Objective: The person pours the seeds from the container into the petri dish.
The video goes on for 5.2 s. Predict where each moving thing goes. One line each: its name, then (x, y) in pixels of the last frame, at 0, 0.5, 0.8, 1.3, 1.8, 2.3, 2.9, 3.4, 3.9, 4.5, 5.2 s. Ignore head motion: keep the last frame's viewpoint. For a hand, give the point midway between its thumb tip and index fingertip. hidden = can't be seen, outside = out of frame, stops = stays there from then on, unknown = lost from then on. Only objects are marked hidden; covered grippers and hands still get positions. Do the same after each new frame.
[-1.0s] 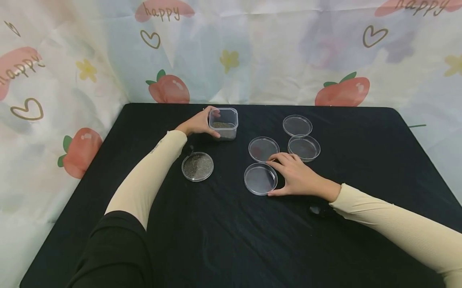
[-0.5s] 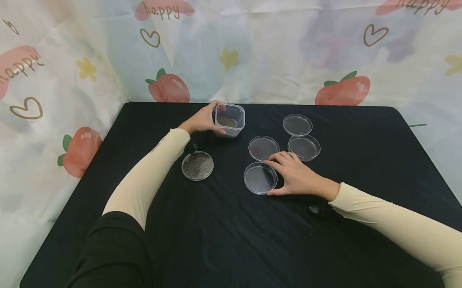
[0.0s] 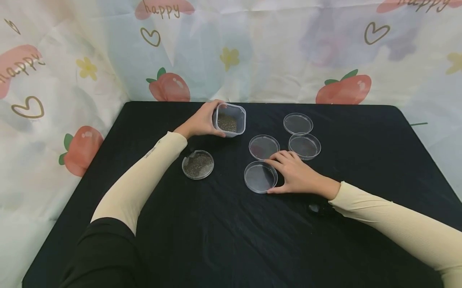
clear square seed container: (230, 120) (231, 122) (235, 128) (236, 131) (242, 136) (247, 141) (251, 144) (254, 143) stops
left hand: (235, 120) (236, 122) (238, 127) (239, 130) (244, 135) (249, 142) (253, 145) (256, 146) stops

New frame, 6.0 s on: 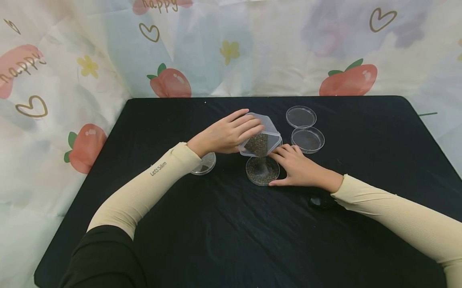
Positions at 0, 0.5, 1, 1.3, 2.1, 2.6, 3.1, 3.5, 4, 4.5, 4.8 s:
clear square seed container: (259, 135) (258, 134) (258, 134) (259, 135) (259, 135) (258, 134) (255, 133) (252, 130) (225, 113) (213, 118) (210, 119)
left hand: (261, 138) (259, 137) (260, 137) (260, 138) (260, 138) (259, 136) (257, 136) (254, 131) (230, 113) (218, 117) (212, 118)

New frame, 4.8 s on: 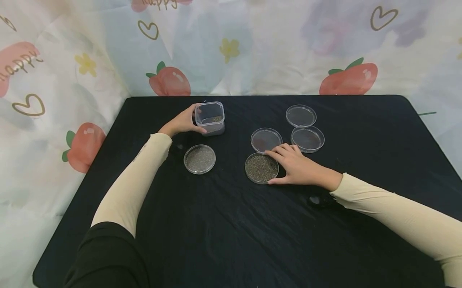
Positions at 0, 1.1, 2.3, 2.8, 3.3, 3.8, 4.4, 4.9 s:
clear round petri dish lid: (266, 140) (266, 141) (286, 152) (275, 157) (261, 166) (259, 169) (263, 171) (263, 171)
left hand: (212, 117) (262, 161) (262, 165) (262, 165) (260, 165) (254, 161) (225, 118) (209, 113)
right hand: (274, 168) (277, 141) (293, 151) (280, 156) (264, 163) (261, 167) (284, 147) (320, 137)

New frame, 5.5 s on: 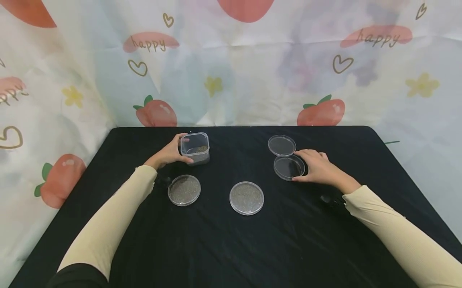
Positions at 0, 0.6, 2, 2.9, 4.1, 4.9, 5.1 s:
clear square seed container: (195, 148) (200, 146) (271, 138) (285, 141) (287, 144) stops
left hand: (198, 146) (205, 143) (274, 136) (289, 139) (293, 142) stops

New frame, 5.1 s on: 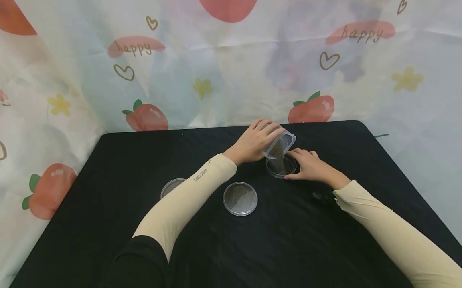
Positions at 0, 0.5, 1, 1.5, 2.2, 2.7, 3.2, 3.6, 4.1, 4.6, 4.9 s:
clear square seed container: (279, 143) (280, 142) (280, 142) (280, 140) (270, 132) (233, 132) (212, 143) (206, 145) stops
left hand: (285, 142) (285, 141) (285, 139) (284, 138) (273, 131) (237, 129) (216, 140) (209, 144) (229, 138) (272, 155) (277, 159)
right hand: (293, 165) (293, 164) (293, 164) (293, 164) (293, 164) (294, 156) (277, 139) (274, 139) (277, 140) stops

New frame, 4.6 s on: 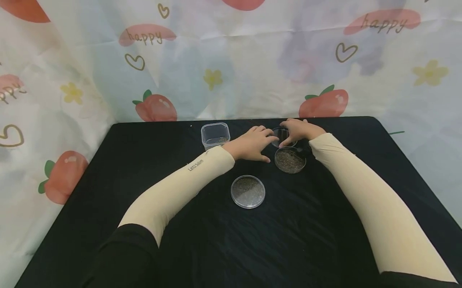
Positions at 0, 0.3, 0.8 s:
clear round petri dish lid: (283, 137) (283, 135) (297, 139)
right hand: (287, 135) (288, 134) (305, 139)

